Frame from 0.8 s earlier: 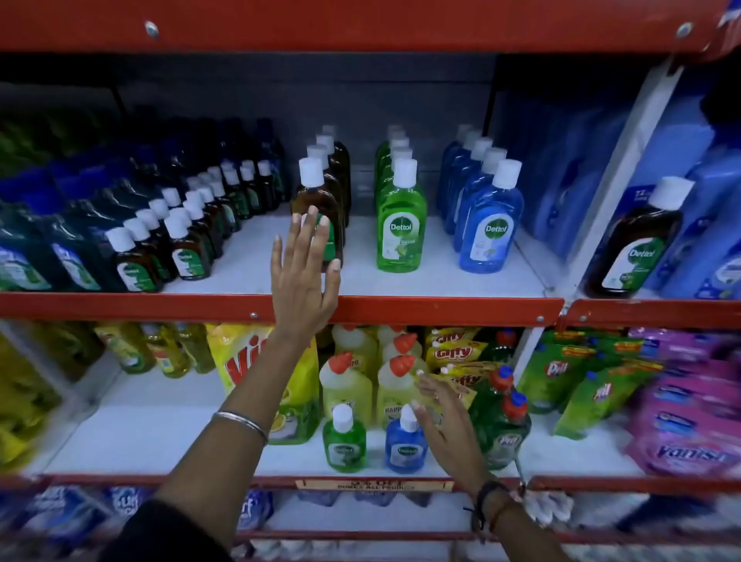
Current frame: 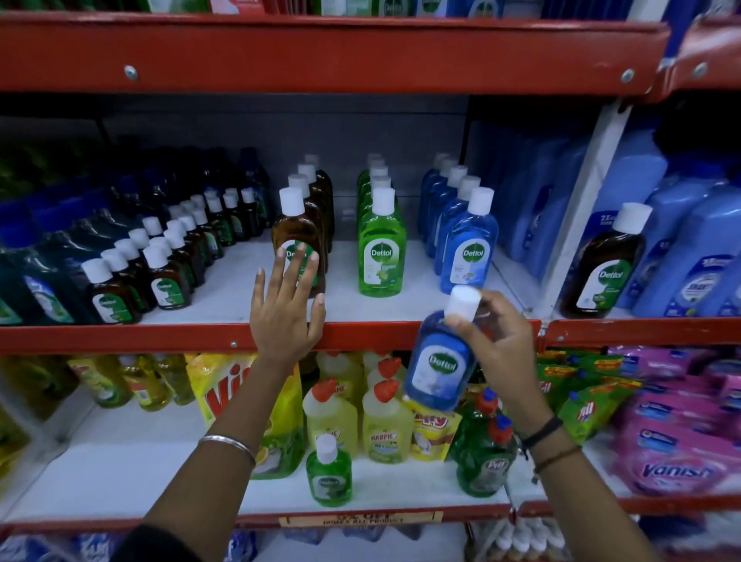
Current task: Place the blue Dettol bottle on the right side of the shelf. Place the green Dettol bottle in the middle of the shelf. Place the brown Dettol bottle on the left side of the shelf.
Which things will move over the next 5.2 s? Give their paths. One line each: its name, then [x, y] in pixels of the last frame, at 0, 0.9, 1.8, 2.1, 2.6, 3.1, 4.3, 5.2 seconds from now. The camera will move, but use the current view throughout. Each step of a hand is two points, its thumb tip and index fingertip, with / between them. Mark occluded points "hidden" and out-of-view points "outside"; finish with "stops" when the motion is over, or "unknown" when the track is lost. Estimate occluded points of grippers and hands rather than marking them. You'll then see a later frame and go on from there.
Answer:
blue Dettol bottle: [442, 353] [477, 268] [437, 269] stops
green Dettol bottle: [329, 474] [329, 474] [330, 469] [344, 441] [380, 284] [376, 268] stops
brown Dettol bottle: [607, 268] [607, 268] [607, 268] [607, 268] [607, 268] [607, 268] [609, 270] [398, 268]
left hand: [317, 290]/[309, 250] [316, 291]/[309, 250] [306, 296]/[302, 259] [304, 297]/[301, 257] [303, 299]/[300, 261] [302, 300]/[300, 260] [300, 300]/[293, 267] [247, 298]/[239, 260]
right hand: [452, 317]/[459, 292] [480, 223]/[493, 210] [321, 461]/[324, 437] [340, 426]/[342, 404] [393, 228]/[395, 209] [374, 221]/[380, 207] [624, 224]/[635, 209] [390, 185]/[428, 179]

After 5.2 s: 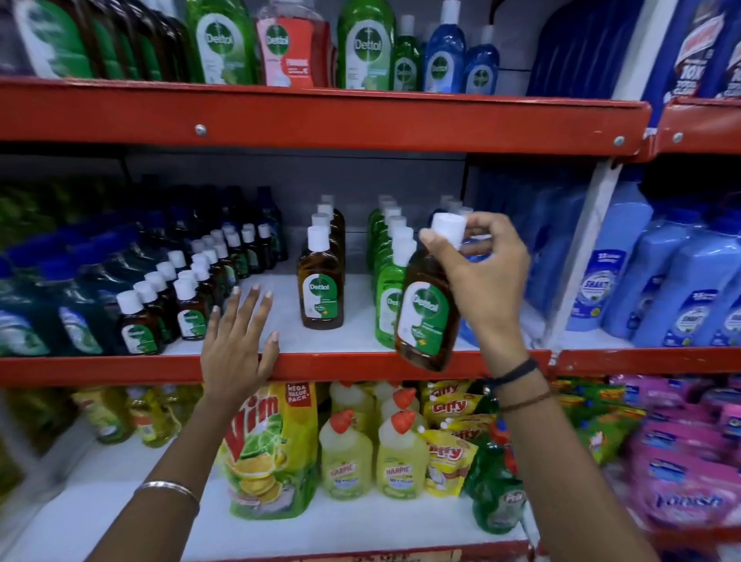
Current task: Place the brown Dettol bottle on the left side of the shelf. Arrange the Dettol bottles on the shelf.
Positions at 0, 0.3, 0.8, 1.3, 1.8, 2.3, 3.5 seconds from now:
blue Dettol bottle: [469, 330] [469, 330] [469, 330] [469, 330] [469, 330] [469, 330] [516, 297]
green Dettol bottle: [391, 297] [391, 297] [391, 297] [391, 297] [391, 297] [401, 299] [408, 301]
brown Dettol bottle: [430, 301] [325, 287] [318, 301] stops
left hand: [273, 329]/[266, 293] [271, 328]/[267, 294] [274, 326]/[271, 295] [280, 302]/[297, 275] [288, 305]/[289, 278] [386, 290]/[366, 269] [489, 275]/[468, 279]
right hand: [425, 228]/[458, 223] [309, 230]/[338, 224] [303, 256]/[325, 243] [340, 291]/[327, 285] [348, 286]/[327, 288] [442, 298]/[428, 278] [539, 294]/[520, 281]

